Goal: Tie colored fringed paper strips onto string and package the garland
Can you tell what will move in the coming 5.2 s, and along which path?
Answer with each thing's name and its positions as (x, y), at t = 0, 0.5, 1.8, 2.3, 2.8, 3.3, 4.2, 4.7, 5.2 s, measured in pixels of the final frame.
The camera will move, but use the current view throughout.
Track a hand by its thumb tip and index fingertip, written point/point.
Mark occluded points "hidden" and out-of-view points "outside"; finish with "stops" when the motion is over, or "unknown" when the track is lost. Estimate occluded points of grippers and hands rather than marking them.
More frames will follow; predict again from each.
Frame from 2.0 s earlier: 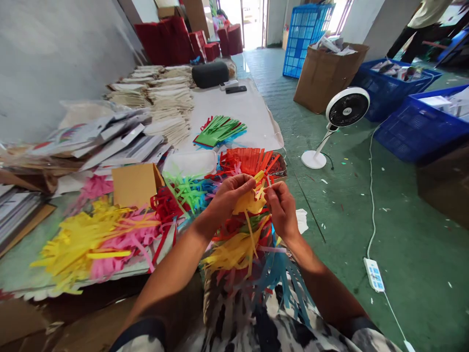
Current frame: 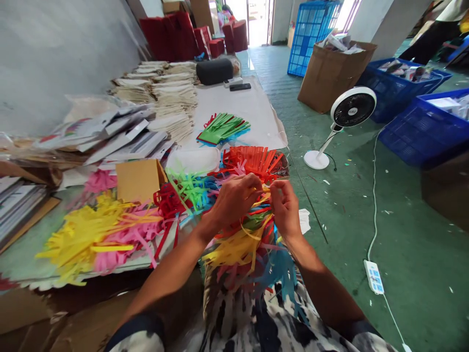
multicolored fringed paper garland: (247, 244) (247, 227) (247, 241) (247, 241) (247, 241) (247, 241) (247, 241) (247, 241) (251, 234)
yellow fringed paper strip: (258, 203) (238, 186) (236, 180) stops
light green fringed paper strip: (189, 188) (189, 188) (226, 183) (258, 209) (257, 211) (257, 211) (254, 207) (258, 213) (252, 215)
white string: (267, 191) (279, 193) (277, 177) (291, 187) (287, 189) (286, 191) (272, 192) (275, 188) (278, 185)
left hand: (262, 191)/(259, 190) (232, 184)/(236, 176) (229, 163)/(231, 167) (274, 186)/(268, 193) (269, 192)/(269, 196) (265, 190)/(267, 191) (265, 181)/(260, 191) (270, 198)/(269, 200) (257, 189)/(259, 182)
right hand: (271, 185)/(271, 189) (295, 180)/(296, 186) (281, 182)/(280, 189) (274, 185)/(273, 188) (272, 189)/(273, 194) (270, 189)/(271, 197) (271, 192)/(273, 172) (272, 190)/(268, 182) (282, 182)/(280, 187)

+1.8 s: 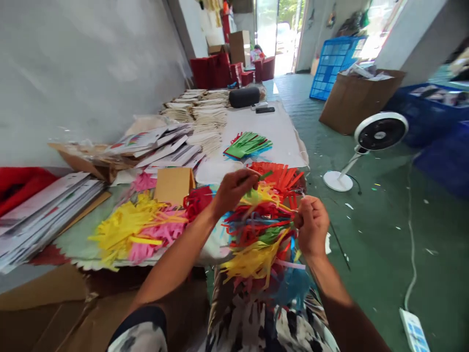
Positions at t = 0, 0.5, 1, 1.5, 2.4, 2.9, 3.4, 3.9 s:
multicolored fringed paper garland: (264, 240) (264, 240) (264, 240) (264, 240) (264, 240) (264, 240) (273, 245) (271, 256)
light green fringed paper strip: (253, 194) (279, 222) (278, 224) (278, 224) (276, 219) (279, 226) (272, 227) (268, 243)
white string: (299, 194) (312, 205) (309, 206) (308, 208) (293, 207) (296, 204) stops
left hand: (257, 177)/(257, 180) (297, 202)/(290, 208) (291, 207)/(290, 211) (287, 205)/(289, 206) (287, 197)/(281, 205) (291, 213)/(290, 215) (278, 204)/(281, 197) (300, 248)/(300, 223)
right hand: (304, 199)/(301, 205) (296, 201)/(294, 204) (294, 205)/(294, 210) (292, 204)/(292, 212) (293, 208)/(295, 189) (294, 206)/(289, 198) (304, 199)/(301, 204) (304, 197)/(303, 202)

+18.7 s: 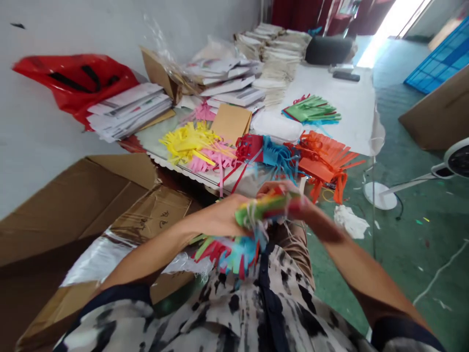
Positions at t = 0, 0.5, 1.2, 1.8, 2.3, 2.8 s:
multicolored fringed paper garland: (245, 230) (239, 211) (218, 200) (213, 174) (209, 178) (215, 207)
white string: (254, 217) (253, 224) (264, 215) (247, 223) (239, 218) (239, 220)
left hand: (253, 235)/(253, 221) (244, 215)/(250, 216) (220, 194)/(221, 193) (216, 170)/(217, 168) (221, 180)/(225, 182) (226, 209)/(235, 211)
right hand: (255, 200)/(259, 204) (252, 195)/(261, 203) (252, 209)/(251, 217) (243, 226)/(250, 236) (244, 229)/(248, 236) (243, 215)/(246, 222)

